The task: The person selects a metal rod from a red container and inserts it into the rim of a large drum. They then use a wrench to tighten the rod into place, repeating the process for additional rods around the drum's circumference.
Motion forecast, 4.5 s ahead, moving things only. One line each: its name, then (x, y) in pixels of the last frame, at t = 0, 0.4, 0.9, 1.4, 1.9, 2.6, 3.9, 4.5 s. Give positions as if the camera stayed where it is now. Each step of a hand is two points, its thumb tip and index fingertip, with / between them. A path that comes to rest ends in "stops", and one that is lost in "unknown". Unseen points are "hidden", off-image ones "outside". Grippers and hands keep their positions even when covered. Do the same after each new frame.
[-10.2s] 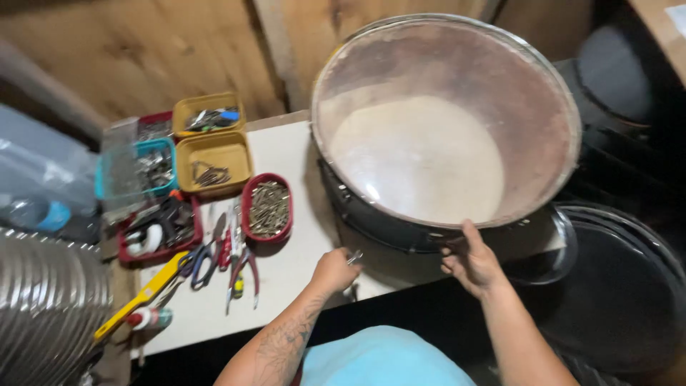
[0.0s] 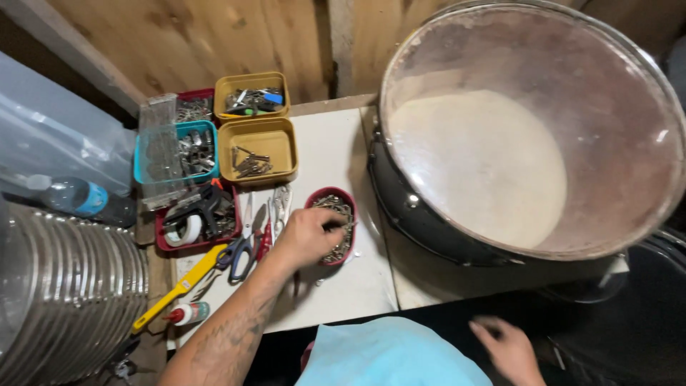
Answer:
metal tension rod: (345, 226) (431, 278) (462, 301) (470, 282) (482, 261) (488, 256) (508, 249) hidden
left hand: (342, 232)/(346, 222) (438, 288)/(443, 281) (482, 312)/(481, 305) (501, 296)/(501, 285) (524, 267)/(533, 262) (514, 269)/(531, 263) (549, 259)/(523, 253) (549, 265)/(523, 266)
right hand: (470, 317)/(468, 315) (449, 297)/(448, 278) (482, 316)/(484, 307) (496, 306)/(494, 299) (501, 284)/(502, 275) (504, 269)/(504, 269) (540, 252)/(518, 280) (544, 247)/(532, 270)

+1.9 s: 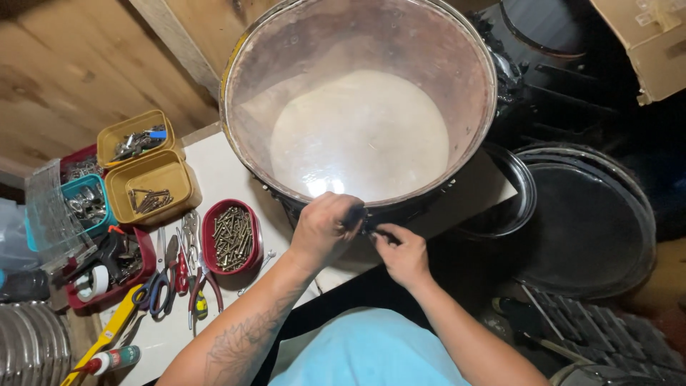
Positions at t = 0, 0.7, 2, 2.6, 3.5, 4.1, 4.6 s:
metal tension rod: (366, 222) (371, 217) (373, 204) hidden hidden hidden hidden
left hand: (362, 215)/(362, 207) (359, 219)/(365, 210) (371, 200)/(359, 202) (378, 206)/(361, 214) (371, 222)/(372, 213) (368, 206)/(355, 208) (369, 211)/(356, 211)
right hand: (375, 237)/(377, 229) (372, 223)/(372, 223) (385, 198)/(382, 229) (381, 192)/(379, 215) (380, 194)/(376, 217) (376, 198)/(372, 218) (380, 209)/(383, 225)

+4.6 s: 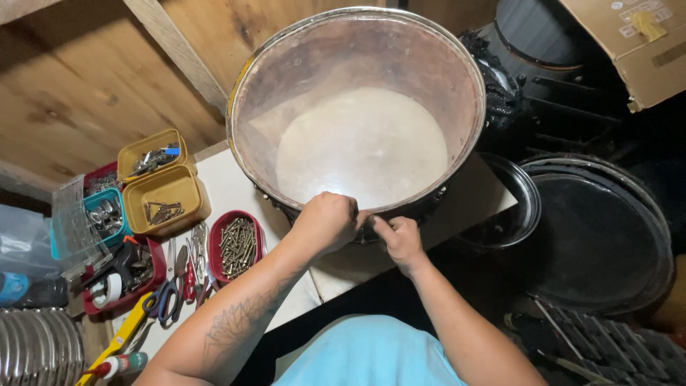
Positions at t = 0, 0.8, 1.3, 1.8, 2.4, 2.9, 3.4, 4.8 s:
small silver wrench: hidden hidden hidden hidden (269, 269) (285, 270) (287, 270) (258, 255)
left hand: (359, 217)/(347, 218) (362, 218)/(346, 220) (358, 219)/(346, 222) (283, 270)/(277, 272) (258, 292)/(264, 283) (269, 284)/(272, 277) (277, 280)/(274, 276) (353, 222)/(339, 211)
right hand: (373, 217)/(378, 232) (369, 233)/(366, 229) (369, 229)/(366, 228) (364, 227)/(366, 227) (363, 225)/(375, 228) (349, 216)/(355, 198) (355, 210)/(357, 202) (368, 224)/(363, 214)

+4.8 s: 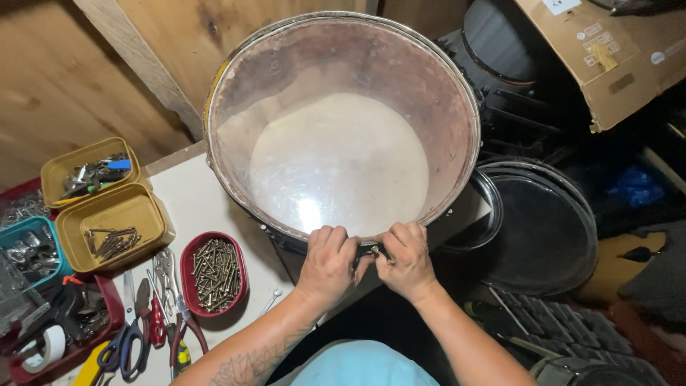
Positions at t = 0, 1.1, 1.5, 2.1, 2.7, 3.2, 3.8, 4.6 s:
left hand: (372, 256)/(356, 245) (360, 263)/(371, 243) (373, 255)/(369, 251) (373, 248)/(374, 254) (357, 251)/(360, 243) (340, 250)/(341, 237) (299, 293)/(291, 286) (253, 318)/(256, 313)
right hand: (379, 253)/(377, 244) (380, 262)/(383, 256) (378, 261)/(377, 255) (373, 254)/(377, 253) stops

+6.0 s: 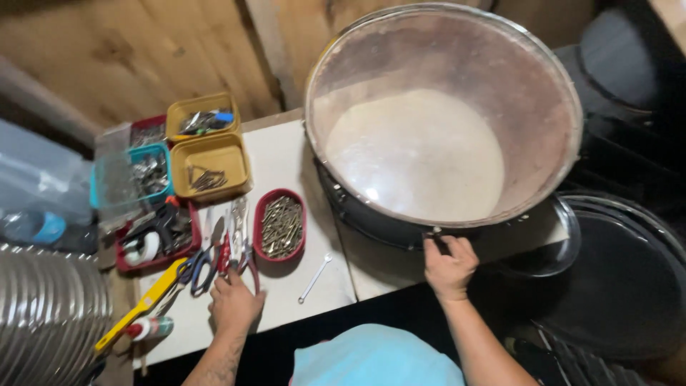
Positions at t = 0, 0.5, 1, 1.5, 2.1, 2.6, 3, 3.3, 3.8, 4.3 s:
red-handled pliers: (248, 264) (239, 263) (357, 237) (423, 238) (419, 229) (425, 232) (425, 230) (421, 231) (315, 285) (253, 303)
left hand: (265, 288)/(227, 269) (244, 280)/(239, 286) (346, 271)/(347, 240) (396, 268)/(398, 232) (393, 264)/(395, 230) (396, 268)/(398, 233) (394, 262)/(397, 229) (392, 261)/(392, 230) (304, 309)/(300, 295) (255, 324)/(241, 315)

